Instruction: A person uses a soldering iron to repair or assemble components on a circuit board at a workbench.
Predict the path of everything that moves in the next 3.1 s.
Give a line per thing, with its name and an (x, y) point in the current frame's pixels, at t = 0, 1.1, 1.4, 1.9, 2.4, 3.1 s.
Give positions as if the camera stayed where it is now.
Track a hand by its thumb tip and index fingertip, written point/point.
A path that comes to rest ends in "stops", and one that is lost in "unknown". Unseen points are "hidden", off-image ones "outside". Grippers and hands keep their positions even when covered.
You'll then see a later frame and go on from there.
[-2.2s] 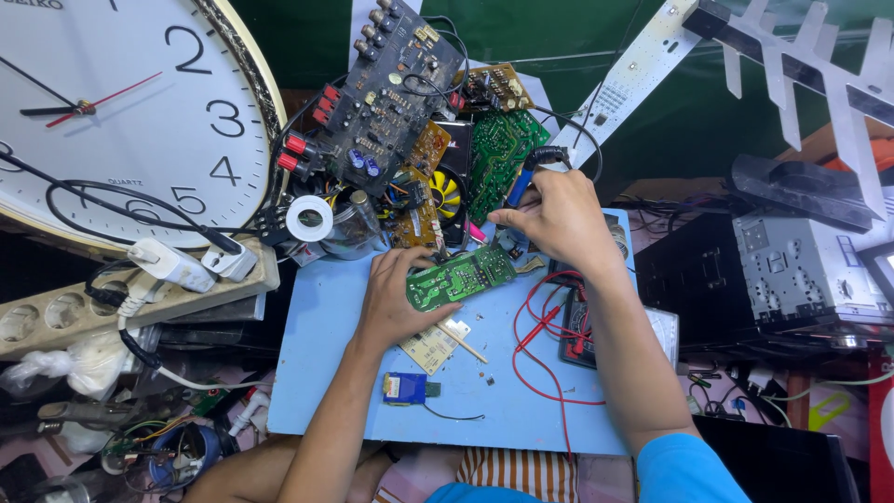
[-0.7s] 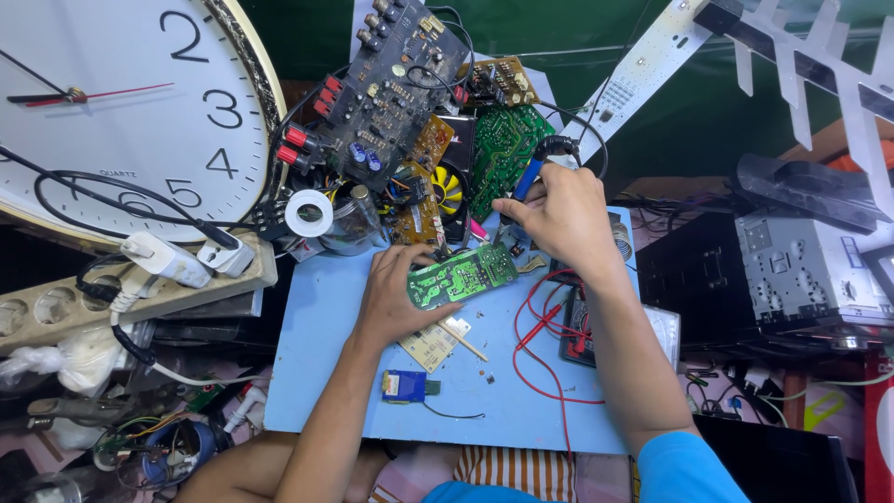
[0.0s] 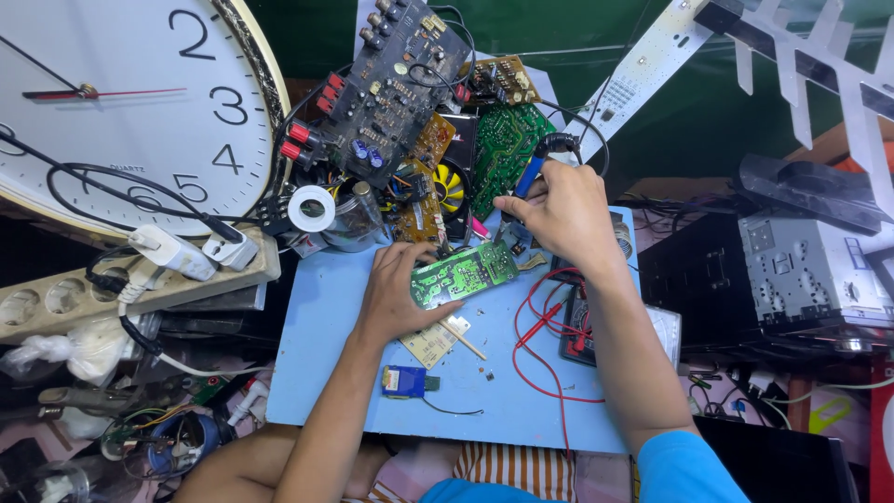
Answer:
right hand: (507, 202)/(531, 199) (509, 205)/(535, 203) (509, 204)/(535, 202) (510, 205)/(535, 203) (512, 203)/(531, 196) (501, 195)/(552, 198)

